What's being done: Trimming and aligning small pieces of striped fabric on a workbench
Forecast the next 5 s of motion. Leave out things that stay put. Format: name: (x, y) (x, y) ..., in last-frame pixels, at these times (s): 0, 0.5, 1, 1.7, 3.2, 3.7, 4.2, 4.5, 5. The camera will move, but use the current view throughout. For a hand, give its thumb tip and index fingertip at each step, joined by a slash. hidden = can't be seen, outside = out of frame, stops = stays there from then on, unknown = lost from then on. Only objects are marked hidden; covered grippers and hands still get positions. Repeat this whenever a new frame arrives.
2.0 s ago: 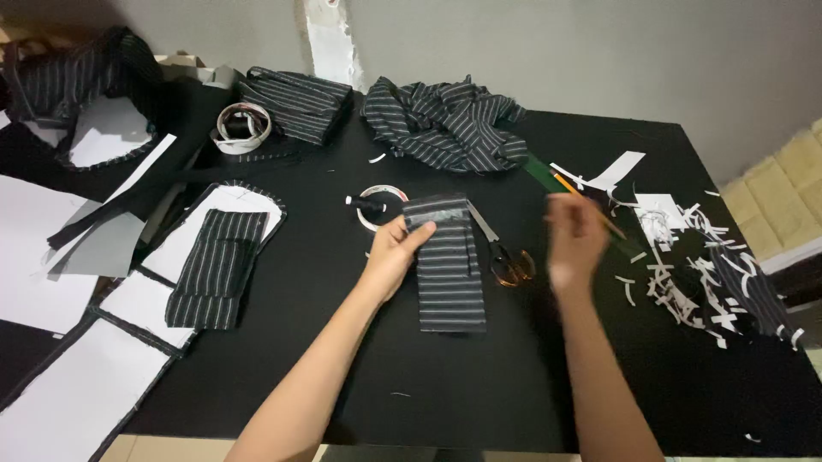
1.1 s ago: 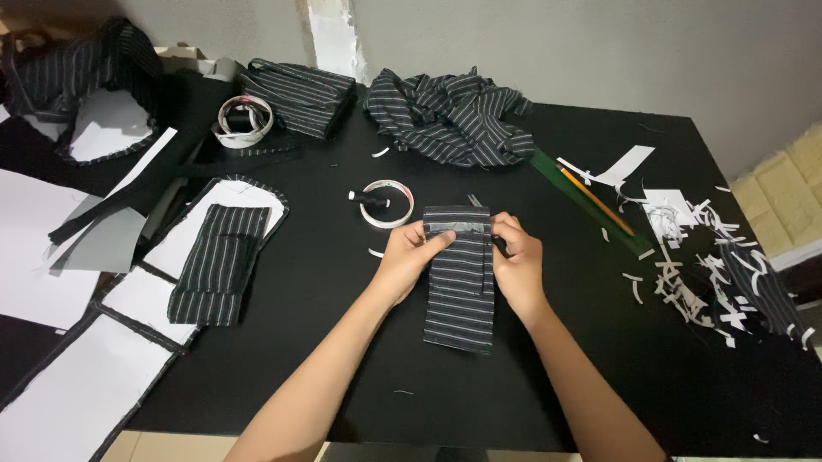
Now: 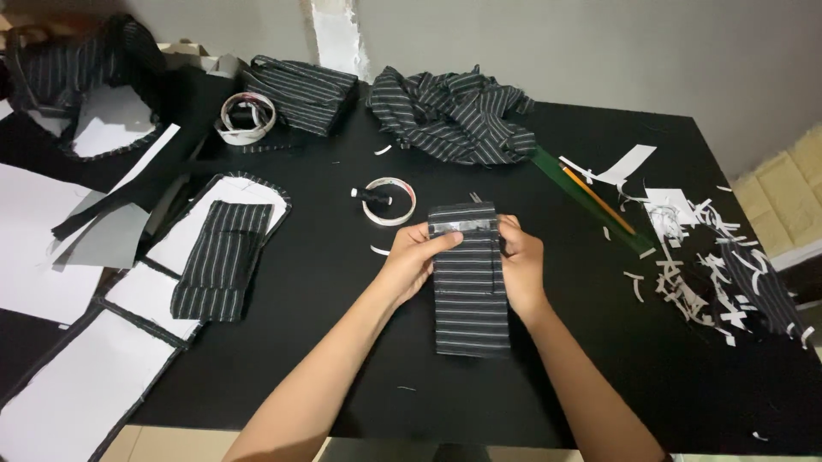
rectangular dark striped fabric piece with shiny band: (469, 280) (466, 272) (449, 261) (442, 233) (458, 245) (467, 254) (480, 279) (460, 262) (444, 245)
left hand: (466, 232)/(466, 228) (458, 229)/(455, 225) (438, 222)/(432, 221) (429, 202)/(420, 216) (449, 229)/(445, 223) (465, 230)/(461, 226) (474, 245)/(474, 232) (442, 225)/(440, 221) (424, 209)/(427, 202)
right hand: (467, 240)/(472, 242) (493, 216)/(492, 209) (501, 219)/(500, 226) (542, 204)/(538, 191) (469, 235)/(473, 248) (486, 224)/(477, 234) (484, 241)/(480, 233) (599, 201)/(598, 200) (662, 213)/(671, 201)

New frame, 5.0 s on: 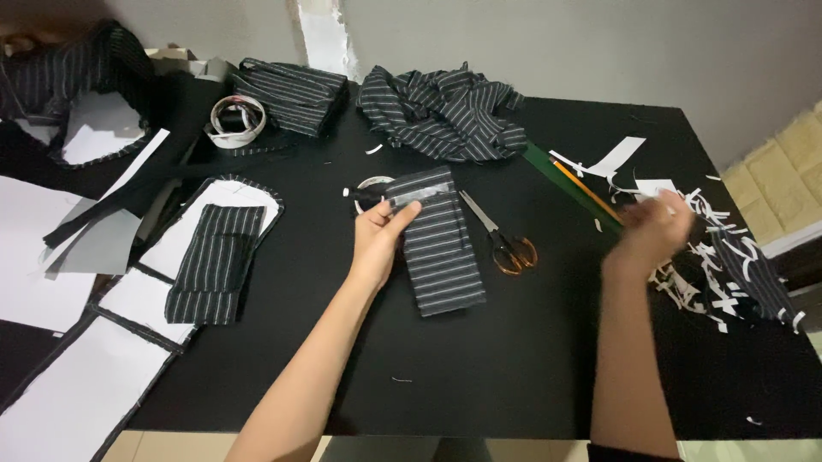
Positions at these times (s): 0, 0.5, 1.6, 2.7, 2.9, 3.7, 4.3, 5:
rectangular dark striped fabric piece with shiny band: (437, 243) (457, 266) (460, 277) (465, 275) (452, 260) (377, 219) (452, 257) (455, 257)
left hand: (416, 207)/(419, 200) (452, 223)/(452, 221) (454, 230)/(455, 230) (457, 230)/(455, 229) (438, 217)/(432, 222) (346, 190)/(343, 197) (431, 229)/(427, 224) (450, 228)/(457, 219)
right hand: (653, 205)/(661, 193) (466, 234)/(465, 227) (458, 238)/(459, 228) (464, 232)/(459, 224) (499, 206)/(495, 194) (637, 202)/(633, 197) (456, 230)/(454, 229) (462, 234)/(459, 233)

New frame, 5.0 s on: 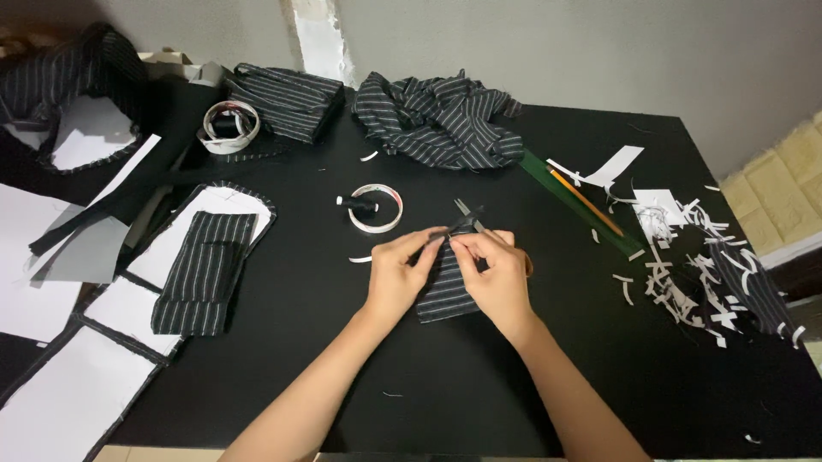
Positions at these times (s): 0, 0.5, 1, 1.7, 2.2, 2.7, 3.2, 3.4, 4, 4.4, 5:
rectangular dark striped fabric piece with shiny band: (448, 269) (451, 263) (453, 267) (474, 284) (414, 229) (453, 278) (456, 279) (456, 278) (449, 285) stops
left hand: (444, 239)/(450, 230) (440, 242)/(436, 249) (451, 247)/(440, 252) (460, 246)/(458, 243) (376, 200)/(378, 194) (446, 224)/(447, 227) (446, 232)/(449, 227) (446, 231)/(448, 224) (448, 234)/(449, 226) (449, 240)/(452, 235) (450, 242)/(450, 240)
right hand: (456, 245)/(453, 245) (451, 240)/(453, 246) (463, 237)/(461, 252) (481, 235)/(473, 226) (670, 235)/(665, 230) (467, 239)/(462, 226) (455, 244)/(453, 233) (456, 245)/(453, 232) (451, 246)/(452, 228) (455, 246)/(453, 233) (470, 229)/(459, 246)

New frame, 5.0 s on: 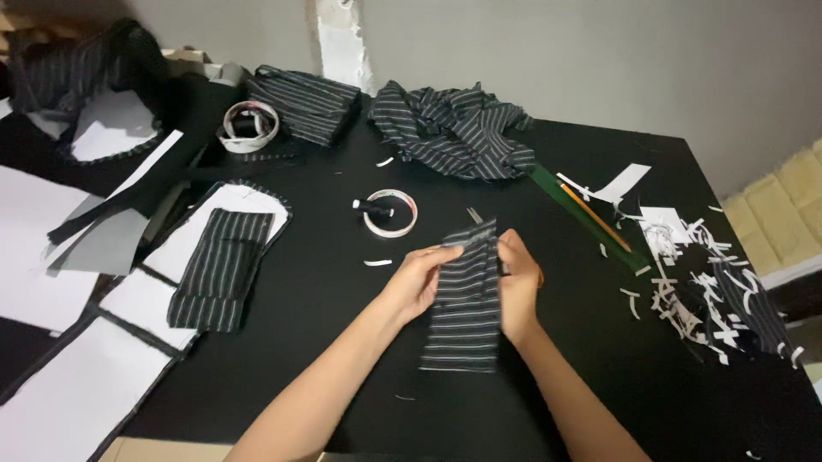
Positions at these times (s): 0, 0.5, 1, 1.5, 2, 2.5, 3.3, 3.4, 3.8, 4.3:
rectangular dark striped fabric piece with shiny band: (464, 298) (477, 297) (477, 286) (461, 285) (407, 234) (467, 265) (474, 272) (474, 272) (470, 266) (480, 283)
left hand: (466, 250)/(466, 249) (466, 245)/(470, 243) (460, 245)/(458, 245) (451, 246)/(446, 251) (379, 206)/(380, 206) (452, 245)/(442, 246) (470, 259)/(481, 253) (472, 255)/(479, 251) (465, 250)/(456, 249) (454, 242)/(440, 256)
right hand: (490, 239)/(479, 255) (474, 255)/(480, 246) (501, 238)/(499, 237) (487, 246)/(489, 250) (669, 223)/(668, 227) (472, 252)/(473, 247) (486, 254)/(486, 261) (483, 249)/(481, 251) (477, 250)/(480, 260) (497, 248)/(484, 239)

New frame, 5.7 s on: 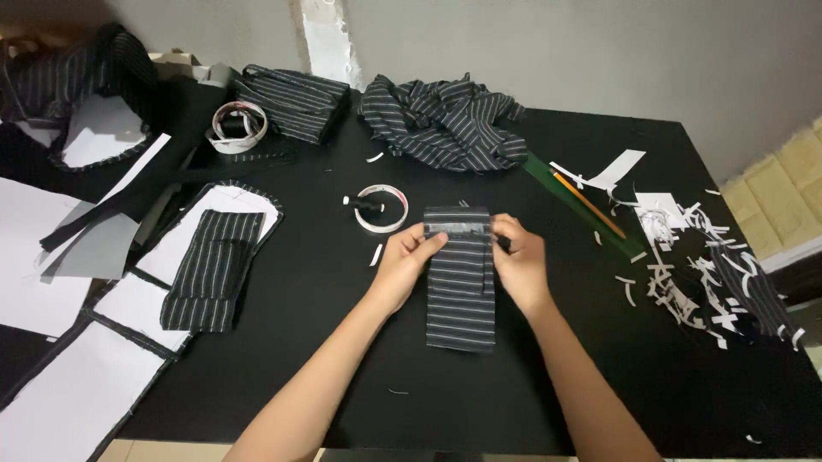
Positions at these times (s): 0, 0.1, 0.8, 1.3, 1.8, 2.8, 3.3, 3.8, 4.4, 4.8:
rectangular dark striped fabric piece with shiny band: (460, 278) (461, 282) (458, 283) (462, 293) (471, 282) (442, 258) (422, 231) (458, 256) stops
left hand: (454, 230)/(456, 231) (459, 232)/(461, 230) (454, 238)/(459, 230) (450, 249)/(454, 243) (468, 242)/(468, 234) (420, 230)/(415, 239) (401, 211)/(397, 212) (444, 244)/(437, 232) stops
right hand: (482, 236)/(476, 229) (463, 248)/(462, 234) (466, 245)/(465, 235) (466, 246)/(466, 236) (473, 249)/(476, 250) (538, 212)/(526, 219) (572, 206)/(566, 196) (463, 242)/(461, 235) stops

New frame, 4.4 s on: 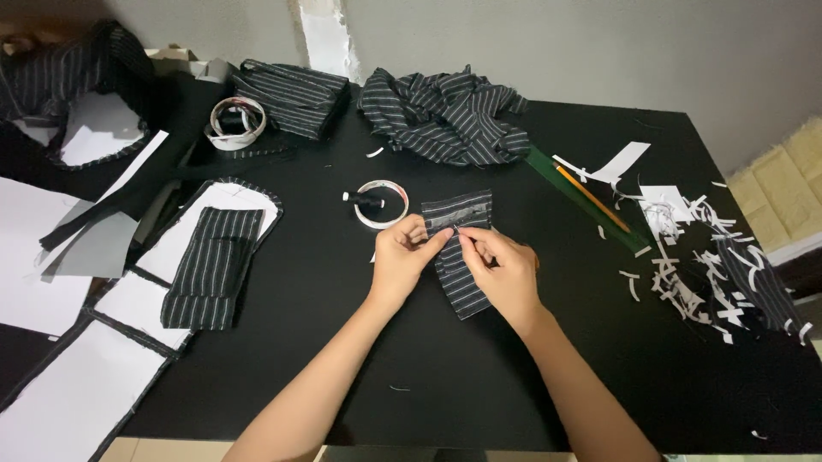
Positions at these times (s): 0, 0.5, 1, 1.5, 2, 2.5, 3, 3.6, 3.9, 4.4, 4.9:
rectangular dark striped fabric piece with shiny band: (459, 254) (459, 255) (459, 253) (460, 252) (461, 250) (474, 282) (431, 244) (461, 271) (462, 276) (460, 291) (458, 285)
left hand: (441, 237)/(436, 230) (441, 236)/(436, 231) (454, 240)/(458, 235) (453, 235)/(442, 236) (438, 231)/(433, 234) (460, 249)/(445, 256) (409, 202)/(405, 216) (438, 235)/(439, 238) (439, 234)/(443, 237) (462, 238)/(468, 237) (454, 232)/(460, 232)
right hand: (464, 239)/(460, 233) (464, 239)/(460, 236) (467, 241)/(462, 243) (466, 234)/(461, 240) (502, 220)/(482, 223) (504, 229)/(495, 229) (691, 239)/(698, 251) (480, 242)/(475, 231) (468, 240)/(469, 238) (465, 248)/(472, 247) (463, 243)/(467, 235)

